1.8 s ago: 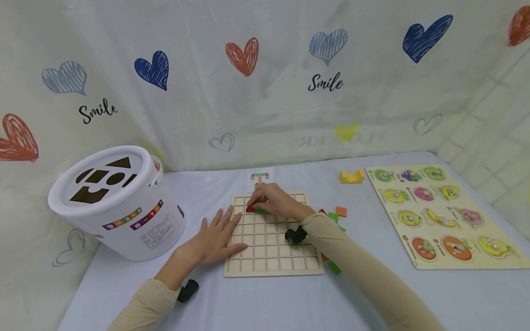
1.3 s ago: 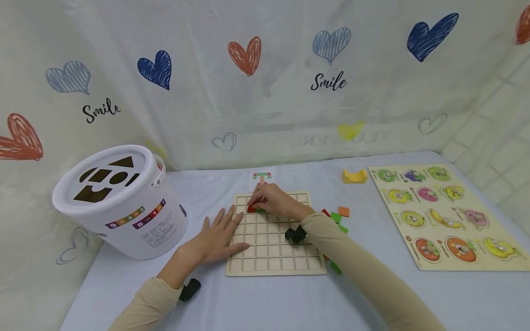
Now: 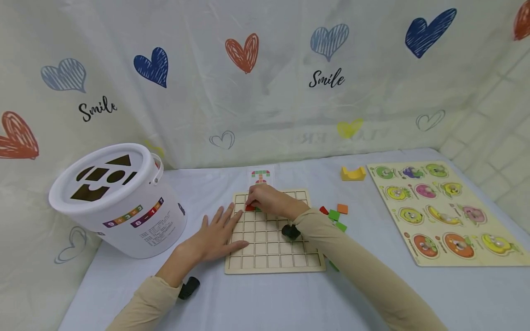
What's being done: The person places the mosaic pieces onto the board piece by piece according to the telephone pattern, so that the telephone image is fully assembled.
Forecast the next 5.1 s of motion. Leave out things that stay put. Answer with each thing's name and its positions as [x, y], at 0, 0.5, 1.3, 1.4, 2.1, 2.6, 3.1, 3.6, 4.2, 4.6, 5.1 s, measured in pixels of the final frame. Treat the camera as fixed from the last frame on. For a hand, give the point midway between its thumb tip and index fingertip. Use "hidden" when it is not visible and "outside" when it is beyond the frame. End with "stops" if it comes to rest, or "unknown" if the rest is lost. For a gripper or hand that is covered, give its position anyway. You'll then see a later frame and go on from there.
green square tile: [334, 215] [334, 215] [334, 215] [334, 215] [334, 215] [334, 216] [336, 217] [324, 213] [299, 212] [293, 214] [294, 214]
right hand: [255, 206] [256, 208] [306, 225] [312, 226] [339, 222] [339, 220] [340, 222] [327, 215] [305, 211] [300, 212] [299, 213]

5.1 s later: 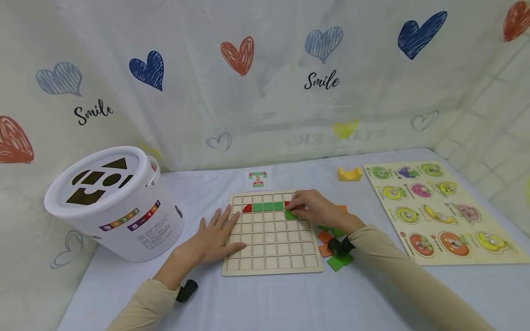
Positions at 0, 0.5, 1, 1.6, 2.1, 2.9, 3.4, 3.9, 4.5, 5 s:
green square tile: [324, 227] hidden hidden hidden [327, 226] [329, 226] [330, 226] [328, 223] [280, 218] [252, 218]
right hand: [296, 214] [295, 214] [298, 217] [317, 228] [331, 233] [333, 232] [334, 231] [332, 227] [286, 219] [258, 217]

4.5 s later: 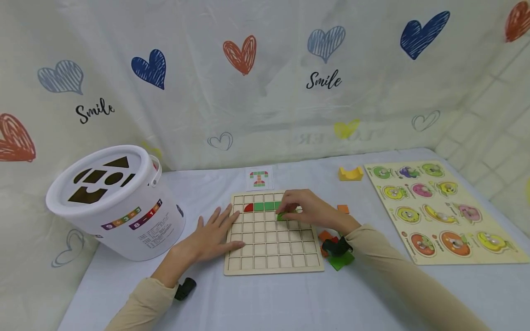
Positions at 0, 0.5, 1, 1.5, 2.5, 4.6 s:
green square tile: [282, 217] [254, 217] [249, 217] stops
right hand: [288, 219] [259, 216] [253, 215] [253, 215] [255, 217] [348, 212]

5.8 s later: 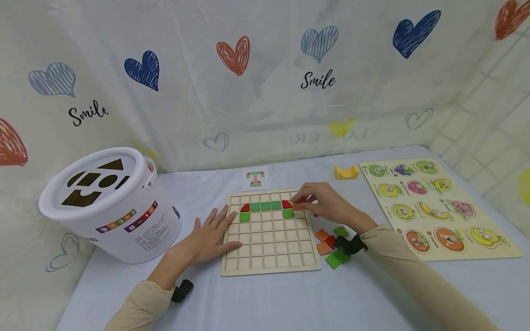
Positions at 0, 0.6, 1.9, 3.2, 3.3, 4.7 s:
orange square tile: [298, 206] [267, 214] stops
right hand: [302, 207] [270, 214] [270, 215] [275, 219] [278, 222] [327, 236]

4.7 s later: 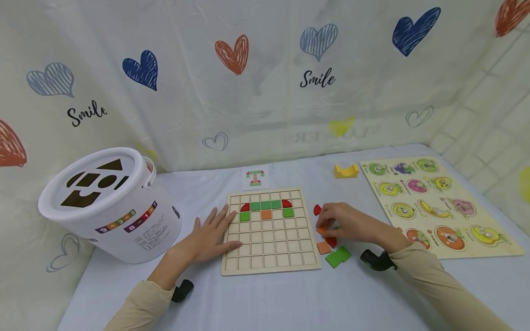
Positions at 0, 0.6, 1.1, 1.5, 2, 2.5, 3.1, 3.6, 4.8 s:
orange square tile: [322, 231] [324, 229] [323, 228] [323, 228] [303, 219] [271, 222] [267, 225] stops
right hand: [327, 235] [327, 232] [326, 233] [328, 233] [308, 221] [275, 221] [271, 225] [271, 225] [295, 234]

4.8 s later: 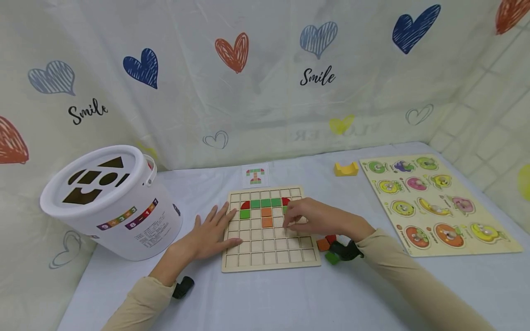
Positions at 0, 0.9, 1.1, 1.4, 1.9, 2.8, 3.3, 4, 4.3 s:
orange square tile: [323, 245] [323, 243] [327, 242] [329, 241] [328, 241] [280, 230] [269, 232] stops
right hand: [295, 231] [325, 248] [328, 245] [330, 245] [330, 245] [283, 235] [272, 232] stops

